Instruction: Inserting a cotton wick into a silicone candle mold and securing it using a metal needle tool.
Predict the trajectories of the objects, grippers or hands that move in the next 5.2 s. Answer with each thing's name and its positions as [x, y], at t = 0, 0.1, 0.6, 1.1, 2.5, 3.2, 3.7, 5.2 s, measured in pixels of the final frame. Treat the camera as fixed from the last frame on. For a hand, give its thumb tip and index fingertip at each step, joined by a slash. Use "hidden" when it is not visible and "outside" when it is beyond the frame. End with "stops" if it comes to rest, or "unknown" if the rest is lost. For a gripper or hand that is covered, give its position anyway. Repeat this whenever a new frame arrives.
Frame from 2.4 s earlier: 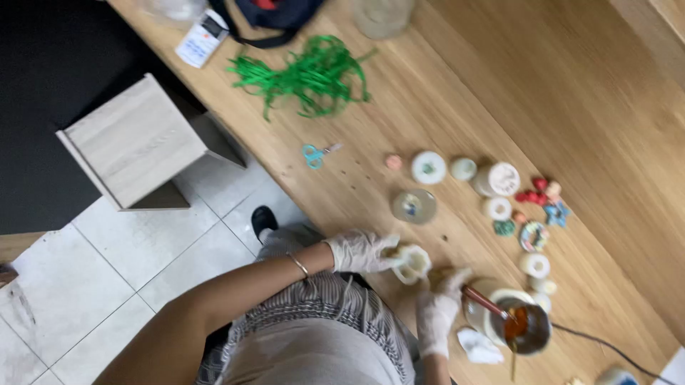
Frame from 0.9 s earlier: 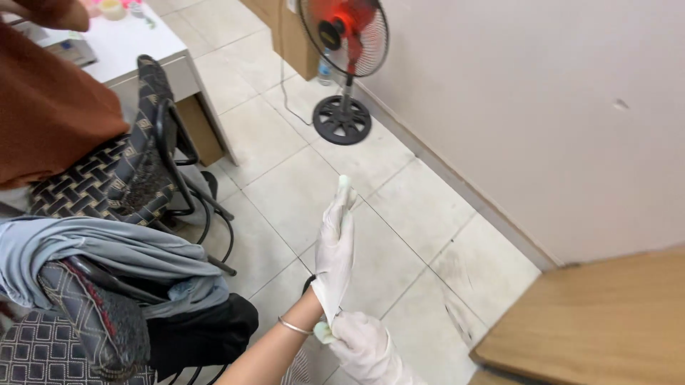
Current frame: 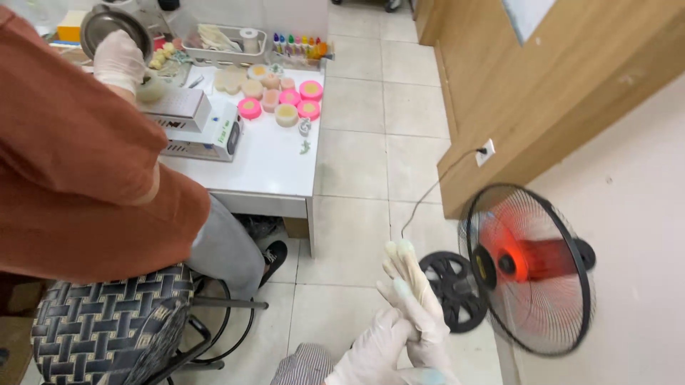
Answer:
white cotton wick with metal tab: hidden hidden hidden hidden hidden [300, 144] [301, 124] [296, 152]
left hand: [423, 366]/[418, 335] [429, 322]/[430, 302] [398, 188]/[394, 182] [345, 157]/[342, 160] [268, 118]/[278, 121] [291, 149]/[290, 151] [281, 123]/[283, 123] [282, 158]/[286, 163]
right hand: [407, 282]/[403, 249] [402, 248]/[408, 216] [380, 149]/[389, 143] [353, 123]/[342, 129] [307, 131]/[306, 136] [307, 137]/[305, 142] [309, 124]/[307, 129] [310, 143]/[306, 147]

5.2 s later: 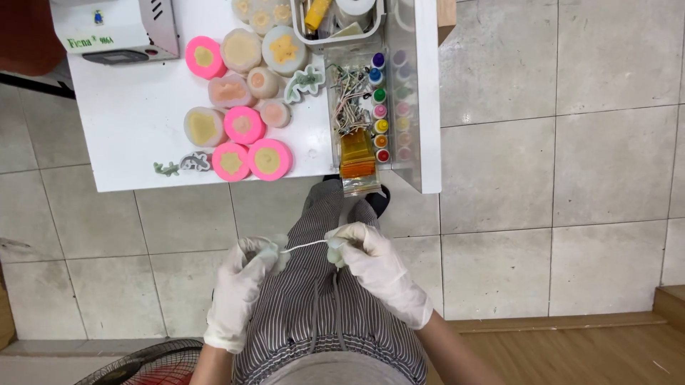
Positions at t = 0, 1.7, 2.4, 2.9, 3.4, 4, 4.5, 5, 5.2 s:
white cotton wick with metal tab: [305, 245] outside outside outside hidden hidden hidden hidden hidden
left hand: [270, 249]/[275, 249] outside unknown
right hand: [338, 248]/[329, 243] outside outside outside outside unknown

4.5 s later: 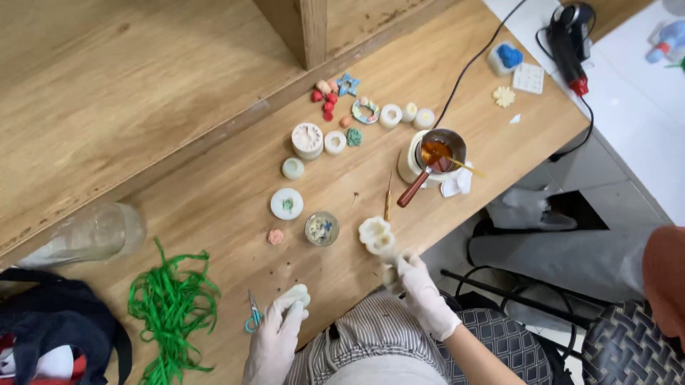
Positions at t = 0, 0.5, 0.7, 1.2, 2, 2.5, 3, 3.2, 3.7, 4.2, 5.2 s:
white silicone candle mold: [376, 235] [376, 235] [376, 235] [376, 235] [376, 235] [376, 235] [376, 235] [376, 235] [373, 234] [386, 240] [448, 279]
white cotton wick with metal tab: [390, 258] [427, 276] [442, 283] [480, 335] [460, 275] [448, 239] [441, 241] [445, 247] [459, 229] [433, 230] [426, 281]
left hand: [296, 316]/[299, 305] [290, 302]/[296, 296] [294, 299]/[300, 290] [295, 294]/[300, 287] [273, 256]/[280, 249] [308, 248]/[311, 238] [373, 279]/[356, 273] [376, 259]/[346, 257] [372, 238]/[348, 234] [373, 241]/[356, 242] [424, 266]/[415, 253]
right hand: [393, 265]/[388, 270] [415, 268]/[413, 275] [438, 285]/[431, 286] [476, 336]/[466, 337] [459, 297]/[450, 298] [445, 244]/[441, 246] [448, 250]/[445, 244] [456, 250]/[454, 247] [462, 237]/[455, 231] [433, 225]/[430, 225] [430, 209]/[425, 210]

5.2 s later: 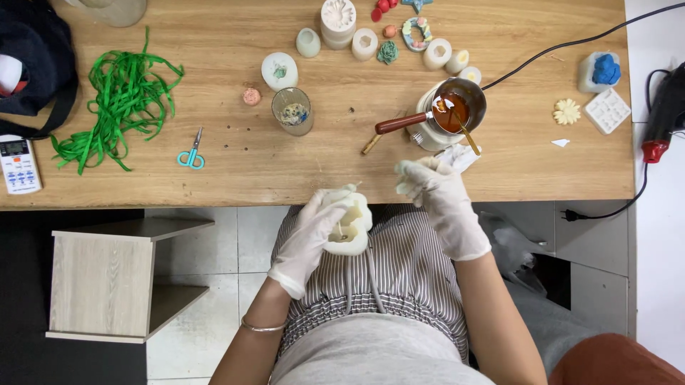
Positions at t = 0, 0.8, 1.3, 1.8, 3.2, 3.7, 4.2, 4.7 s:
white silicone candle mold: [348, 225] [347, 237] [372, 228] [361, 229] stops
white cotton wick with metal tab: [341, 221] [349, 217] [368, 203] [360, 203] [359, 208] [362, 207] [362, 228] [361, 231]
wooden-handled metal needle tool: [374, 141] [475, 159] [444, 178] [436, 174] [438, 175] [441, 176] [439, 179] [442, 183]
left hand: [346, 207]/[353, 193] [313, 209]/[317, 177] [330, 196]/[344, 170] [334, 218]/[339, 178] [334, 218]/[341, 182] [336, 222]/[342, 182] [362, 213]/[358, 192] [361, 211]/[362, 187]
right hand: [403, 165]/[401, 165] [449, 151]/[456, 142] [425, 175]/[442, 159] [417, 173]/[432, 160] [417, 180]/[438, 165] [422, 179]/[444, 164] [416, 185]/[443, 169] [420, 190]/[449, 176]

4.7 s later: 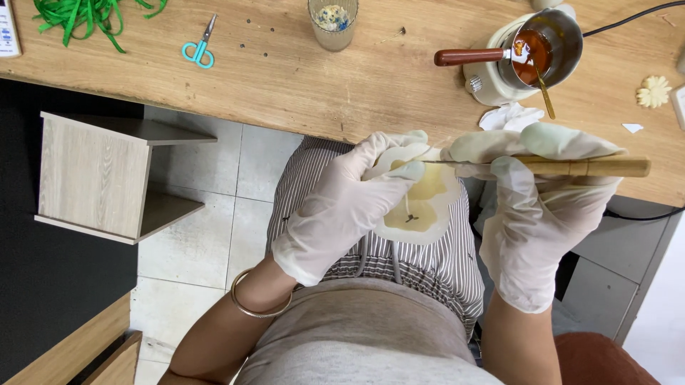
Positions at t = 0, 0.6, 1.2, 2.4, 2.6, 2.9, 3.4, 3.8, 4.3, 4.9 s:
white silicone candle mold: [415, 196] [416, 198] [414, 195] [410, 181] [416, 179] [417, 180] [418, 177] [419, 184] [440, 187] [476, 190]
white cotton wick with metal tab: [408, 200] [408, 206] [405, 205] [402, 203] [410, 199] [414, 199] [422, 206] [427, 179] [445, 177] [483, 182]
wooden-handled metal needle tool: [542, 166] [532, 179] [519, 179] [498, 185] [489, 192] [485, 202] [506, 243] [573, 172] [655, 161] [555, 153]
left hand: [416, 176]/[421, 146] [415, 183]/[411, 127] [410, 177]/[403, 137] [409, 172]/[401, 133] [417, 171]/[402, 128] [421, 175]/[408, 127] [415, 169]/[413, 133] [418, 163]/[419, 140] [432, 151]/[428, 167] [483, 144]/[494, 146]
right hand: [503, 167]/[553, 159] [496, 177]/[552, 163] [485, 183]/[516, 170] [458, 163]/[471, 183] [455, 169]/[472, 183] [460, 186]/[470, 186] [448, 209]/[453, 192] [536, 165]/[580, 146] [593, 140]/[594, 143] [529, 166]/[519, 161]

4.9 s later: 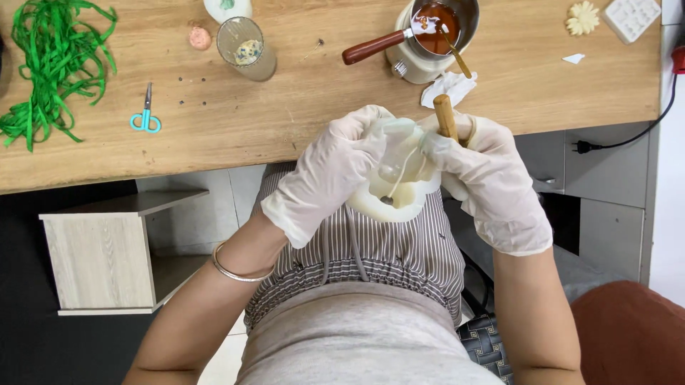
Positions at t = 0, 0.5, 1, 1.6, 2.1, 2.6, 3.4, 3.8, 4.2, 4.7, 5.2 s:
white silicone candle mold: [398, 176] [415, 179] [428, 163] [428, 165] [429, 148] [430, 146] [433, 147] [412, 145] [385, 140] stops
white cotton wick with metal tab: [405, 167] [406, 173] [410, 168] [413, 166] [415, 148] [418, 147] [422, 150] [403, 146] [378, 142] stops
wooden-handled metal needle tool: [446, 123] [458, 125] [596, 155] [554, 169] [544, 145] [547, 145] [563, 136] [528, 128] [511, 114] [500, 107] [501, 105]
left hand: [389, 135]/[403, 132] [408, 119]/[422, 129] [425, 101]/[426, 121] [423, 83]/[426, 112] [415, 80]/[409, 117] [417, 78]/[414, 108] [425, 77]/[421, 109] [401, 78]/[398, 105] [371, 73]/[368, 102] [365, 75]/[365, 102] [363, 77]/[359, 102]
right hand: [428, 142]/[422, 139] [431, 138]/[434, 132] [658, 137]/[580, 144] [522, 149]/[551, 149] [511, 132]/[532, 130] [516, 133]/[535, 130] [530, 121]/[538, 121] [491, 114]/[504, 111] [475, 95]/[487, 96] [463, 93]/[482, 93] [460, 91]/[478, 90]

